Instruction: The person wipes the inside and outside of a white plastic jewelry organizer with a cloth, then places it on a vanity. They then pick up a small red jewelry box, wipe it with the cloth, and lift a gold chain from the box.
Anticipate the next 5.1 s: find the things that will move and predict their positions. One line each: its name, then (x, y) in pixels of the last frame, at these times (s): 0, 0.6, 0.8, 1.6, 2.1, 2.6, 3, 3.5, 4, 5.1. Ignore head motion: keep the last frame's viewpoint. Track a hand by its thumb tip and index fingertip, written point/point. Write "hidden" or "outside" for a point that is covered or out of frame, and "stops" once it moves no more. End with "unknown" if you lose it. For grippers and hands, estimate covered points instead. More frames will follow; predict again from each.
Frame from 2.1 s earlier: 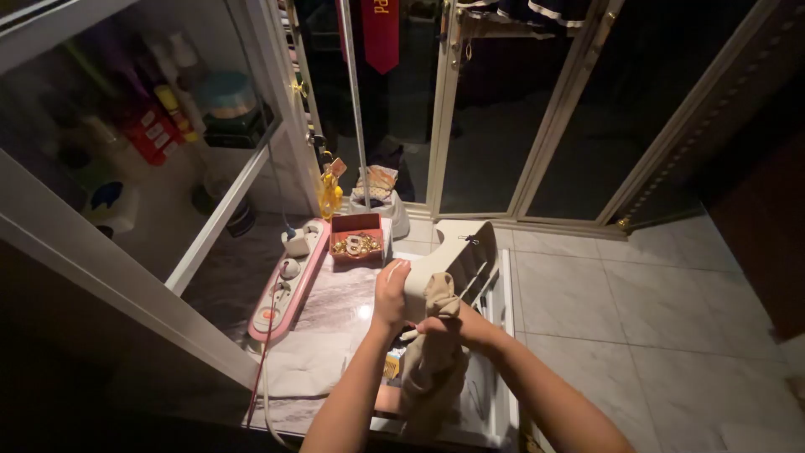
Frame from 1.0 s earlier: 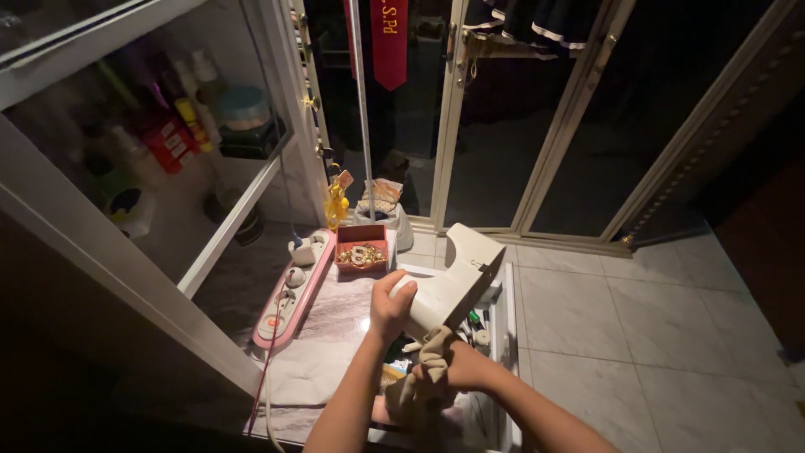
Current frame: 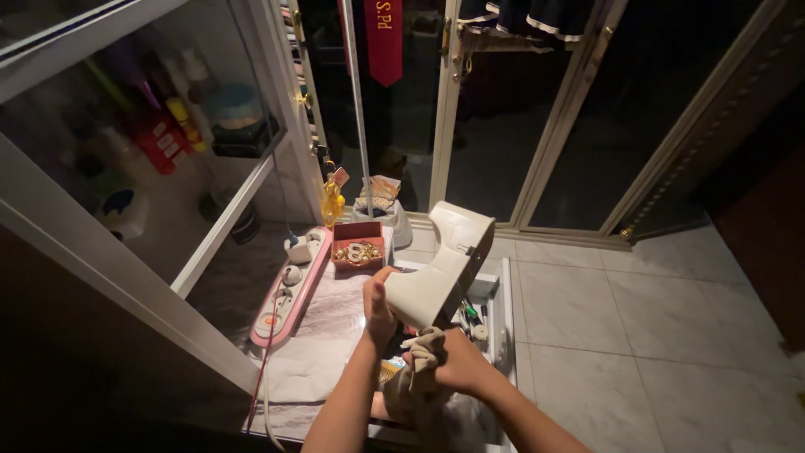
white plastic organizer with compartments: (443, 266) (460, 278) (459, 276) (446, 270) (431, 275) (445, 276) (439, 270) (444, 277) (428, 291) (422, 298)
beige cloth: (415, 375) (430, 378) (431, 382) (418, 374) (419, 372) (427, 374) (423, 373) (418, 381) (420, 379) (459, 368)
left hand: (376, 283)/(403, 288) (390, 294)/(415, 297) (398, 293)/(419, 299) (384, 271)/(405, 288) (383, 261)/(406, 269) (394, 266)/(416, 267) (379, 263)/(406, 274) (388, 269)/(398, 265) (394, 287)/(414, 258) (369, 256)/(390, 257)
right hand: (410, 359)/(435, 364) (423, 365)/(414, 337) (426, 361)/(409, 325) (396, 347)/(395, 323) (377, 339)/(409, 317) (416, 353)/(423, 310) (392, 347)/(412, 332) (403, 369)/(411, 356) (405, 371)/(405, 355) (470, 345)/(459, 317)

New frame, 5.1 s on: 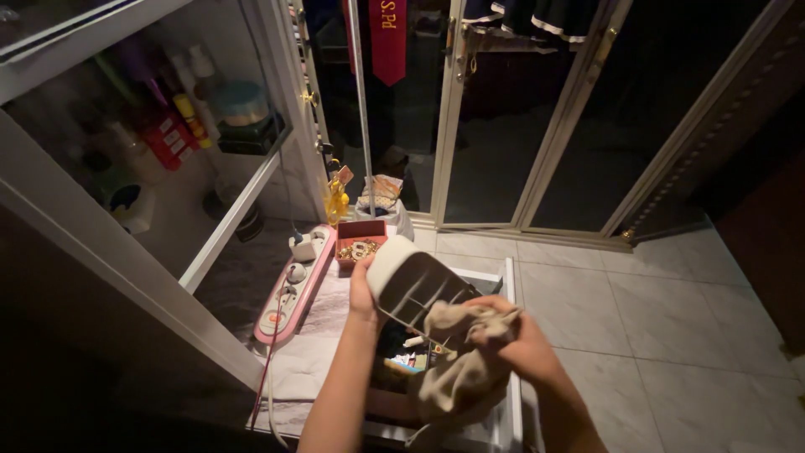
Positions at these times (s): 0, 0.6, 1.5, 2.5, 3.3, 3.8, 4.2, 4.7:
white plastic organizer with compartments: (425, 296) (418, 303) (412, 285) (428, 295) (422, 302) (415, 286) stops
beige cloth: (463, 365) (458, 348) (446, 371) (452, 359) (465, 349) (454, 376) (443, 372) (441, 375)
left hand: (372, 254)/(393, 255) (389, 257)/(402, 262) (390, 261)/(398, 262) (408, 269)/(412, 275) (372, 255)/(383, 257) (374, 255)/(385, 256) (365, 251)/(434, 267) (377, 262)/(418, 256)
right hand: (474, 342)/(463, 314) (440, 300)/(448, 287) (425, 332)/(413, 292) (426, 345)/(423, 321) (480, 291)/(480, 275) (405, 339)/(399, 310) (415, 305)/(419, 300) (416, 300)/(413, 290)

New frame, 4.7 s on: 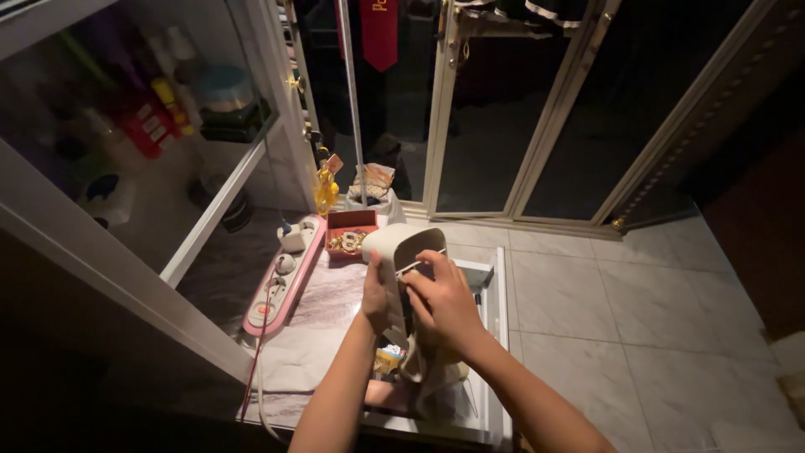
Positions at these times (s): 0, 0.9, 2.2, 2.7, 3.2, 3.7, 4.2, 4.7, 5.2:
white plastic organizer with compartments: (405, 274) (406, 266) (409, 291) (404, 275) (404, 274) (399, 263) (403, 262) (398, 263) (423, 307)
beige cloth: (434, 365) (428, 366) (454, 365) (426, 361) (431, 372) (430, 367) (424, 377) (415, 369) (439, 384)
left hand: (370, 252)/(412, 245) (379, 262)/(400, 245) (366, 252)/(407, 242) (363, 252)/(414, 247) (367, 248)/(408, 242) (362, 253)/(402, 244) (375, 251)/(408, 247) (364, 251)/(401, 244) (398, 254)/(431, 267)
right hand: (410, 290)/(406, 280) (399, 318)/(414, 314) (440, 315)/(430, 268) (405, 295)/(398, 292) (398, 315)/(392, 290) (403, 310)/(403, 280) (409, 315)/(401, 276) (408, 316)/(407, 279) (423, 299)/(392, 277)

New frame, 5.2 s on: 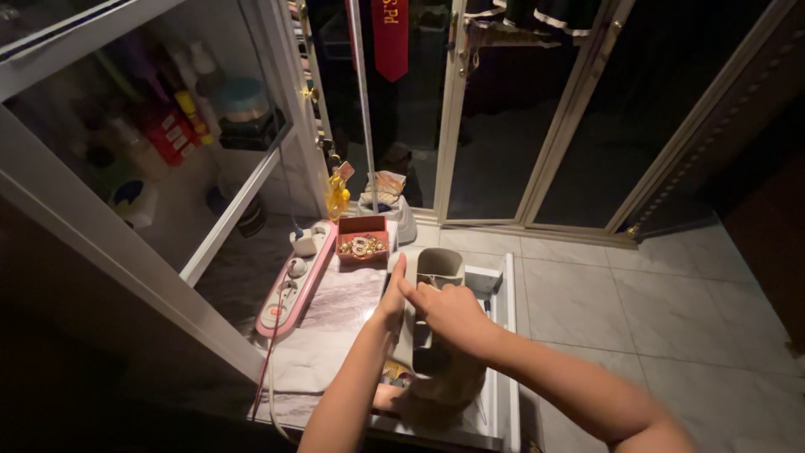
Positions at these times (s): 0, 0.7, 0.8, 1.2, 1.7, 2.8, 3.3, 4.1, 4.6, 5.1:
beige cloth: (447, 386) (484, 357) (476, 353) (471, 382) (476, 385) (471, 380) (470, 381) (472, 382) (470, 382) (479, 338)
right hand: (432, 302)/(401, 279) (483, 286)/(467, 269) (465, 292)/(452, 278) (452, 312)/(439, 285) (454, 313)/(444, 282) (459, 304)/(444, 281) (447, 311)/(433, 276) (454, 316)/(439, 274) (462, 303)/(447, 270) (431, 304)/(416, 288)

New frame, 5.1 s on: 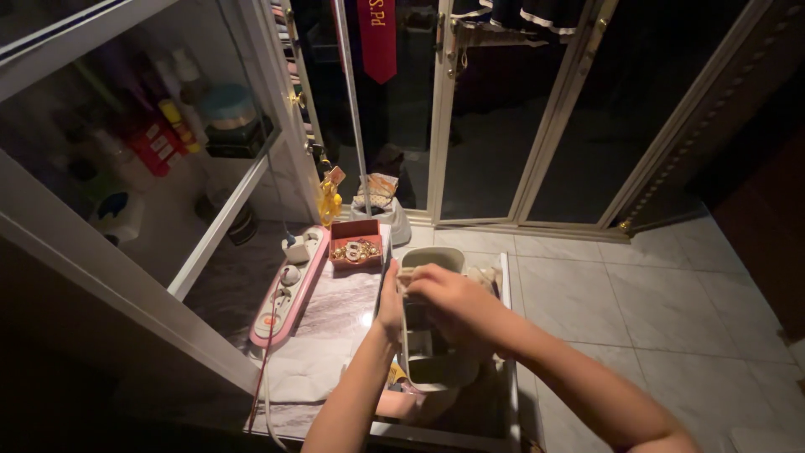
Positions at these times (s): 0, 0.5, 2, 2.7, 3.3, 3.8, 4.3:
left hand: (395, 265)/(428, 273) (408, 261)/(448, 276) (408, 266)/(451, 281) (413, 259)/(441, 269) (403, 259)/(435, 267) stops
right hand: (424, 309)/(408, 293) (451, 318)/(426, 303) (442, 302)/(436, 301) stops

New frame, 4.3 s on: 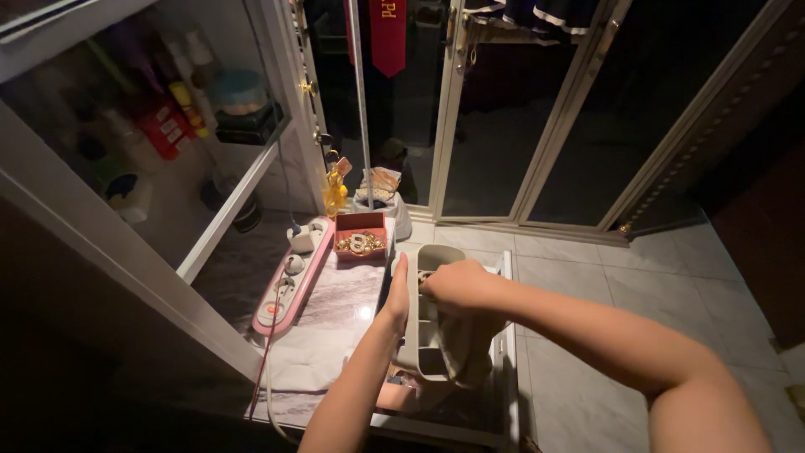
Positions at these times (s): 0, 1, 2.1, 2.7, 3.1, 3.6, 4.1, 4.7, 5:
white plastic organizer with compartments: (434, 315) (429, 306) (429, 303) (427, 300) (419, 296) (419, 288) (418, 288) (412, 279) (417, 281)
beige cloth: (465, 340) (477, 333) (468, 352) (456, 361) (454, 373) (452, 374) (448, 374) (439, 379) (450, 379)
left hand: (410, 249)/(445, 262) (390, 246)/(447, 251) (389, 251)/(428, 256) (398, 252)/(437, 253) (394, 253)/(429, 247) (398, 248)/(425, 244) (386, 255)/(422, 247) (370, 276)/(384, 262) (389, 262)/(412, 253)
right hand: (443, 301)/(440, 300) (476, 296)/(455, 286) (418, 339)/(416, 308) (418, 334)/(429, 325) (435, 320)/(423, 310) (424, 339)/(432, 329) (426, 338)/(415, 336) (415, 344)/(410, 335) (426, 337)/(428, 338)

